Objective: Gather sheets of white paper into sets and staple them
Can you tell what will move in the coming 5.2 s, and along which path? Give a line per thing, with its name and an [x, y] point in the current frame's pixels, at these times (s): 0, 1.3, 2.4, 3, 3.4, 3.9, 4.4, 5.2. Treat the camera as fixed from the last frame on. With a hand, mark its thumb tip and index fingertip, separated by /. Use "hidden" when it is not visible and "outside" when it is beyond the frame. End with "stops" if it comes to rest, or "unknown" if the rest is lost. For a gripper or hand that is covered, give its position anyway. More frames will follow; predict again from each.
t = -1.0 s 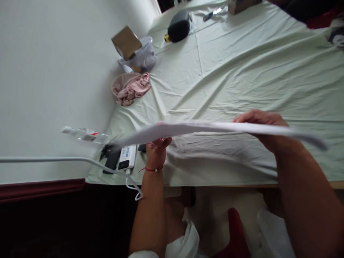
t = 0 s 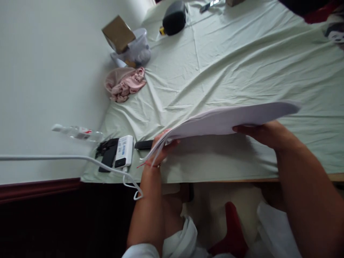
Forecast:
stack of white paper sheets: [215, 122] [200, 100] [214, 109] [210, 105] [219, 117] [214, 106] [207, 101] [213, 104]
left hand: [178, 145]/[169, 139] [176, 138]/[174, 134] [179, 135]/[177, 132] [179, 136]/[177, 129] unknown
right hand: [233, 128]/[238, 125] [243, 110]/[245, 113] [235, 119]/[239, 118] [242, 115]/[242, 110] [238, 121]/[243, 111] [241, 114]/[242, 113] [242, 113]/[243, 112] [250, 107]/[250, 111]

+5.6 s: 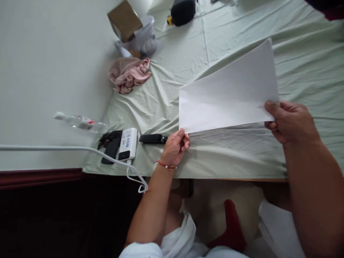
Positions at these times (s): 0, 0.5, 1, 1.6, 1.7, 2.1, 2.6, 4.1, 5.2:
stack of white paper sheets: [228, 95] [219, 100] [214, 101] [203, 109] [204, 110] [206, 107] [206, 108] [219, 97] [232, 96]
black stapler: [153, 139] [153, 139] [153, 139] [156, 138] [156, 139] [160, 140] [161, 140] [150, 141] [150, 141]
left hand: [187, 127]/[187, 138] [175, 135]/[178, 146] [170, 138]/[173, 145] [152, 144]/[153, 131] [154, 144]/[156, 131] [156, 144]/[159, 133] [160, 139]/[161, 133] [162, 133]/[171, 132] [190, 130]/[183, 138]
right hand: [265, 104]/[264, 107] [252, 114]/[251, 111] [247, 114]/[246, 112] [230, 118]/[230, 117] [231, 118]/[229, 117] [231, 117]/[231, 117] [233, 118]/[230, 117] [256, 111]/[258, 110] [266, 110]/[269, 104]

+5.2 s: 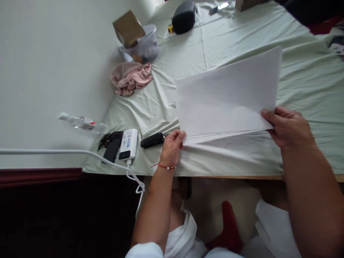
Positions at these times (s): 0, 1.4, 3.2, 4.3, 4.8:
stack of white paper sheets: [227, 100] [219, 105] [222, 115] [227, 115] [215, 107]
left hand: [188, 131]/[181, 138] [178, 127]/[175, 131] [185, 128]/[182, 125] [191, 131]/[185, 126] [185, 128]/[183, 124]
right hand: [257, 113]/[260, 107] [250, 116]/[252, 111] unknown

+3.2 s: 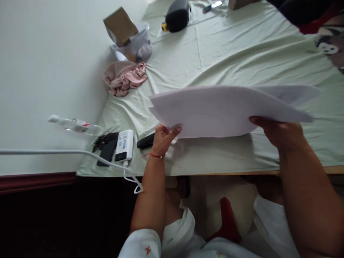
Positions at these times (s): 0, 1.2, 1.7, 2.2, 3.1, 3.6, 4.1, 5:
stack of white paper sheets: [218, 113] [223, 114] [211, 105] [223, 124] [208, 112] [208, 113] [209, 115] [218, 108]
left hand: [182, 127]/[179, 125] [188, 130]/[182, 126] [182, 127]/[180, 124] [183, 132]/[178, 128] [185, 128]/[185, 125] [185, 128]/[185, 125] [184, 132]/[184, 128] [179, 137]/[183, 151]

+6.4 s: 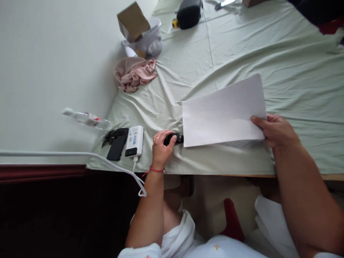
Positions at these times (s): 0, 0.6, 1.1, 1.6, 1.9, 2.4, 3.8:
stack of white paper sheets: [223, 116] [223, 116] [222, 116] [221, 117] [226, 117] [242, 106] [255, 102]
black stapler: [171, 138] [174, 141] [175, 140] [177, 142] [169, 140] [165, 141] [165, 141]
left hand: [175, 136]/[175, 134] [179, 138]/[180, 136] [181, 138]/[181, 135] [183, 139]/[184, 137] [174, 136]/[172, 133] [188, 131]/[189, 131] [192, 122]/[196, 134]
right hand: [248, 120]/[250, 118] [247, 119]/[249, 118] [246, 119]/[248, 120] [245, 120]/[247, 119] [249, 120]/[251, 119] [273, 117]/[279, 116] [287, 111]/[291, 111]

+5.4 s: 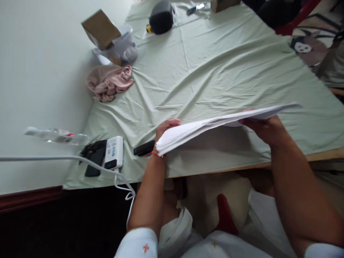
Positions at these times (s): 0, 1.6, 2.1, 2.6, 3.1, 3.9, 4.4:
stack of white paper sheets: [218, 123] [217, 115] [215, 106] [217, 122] [219, 119] [218, 100] [211, 102]

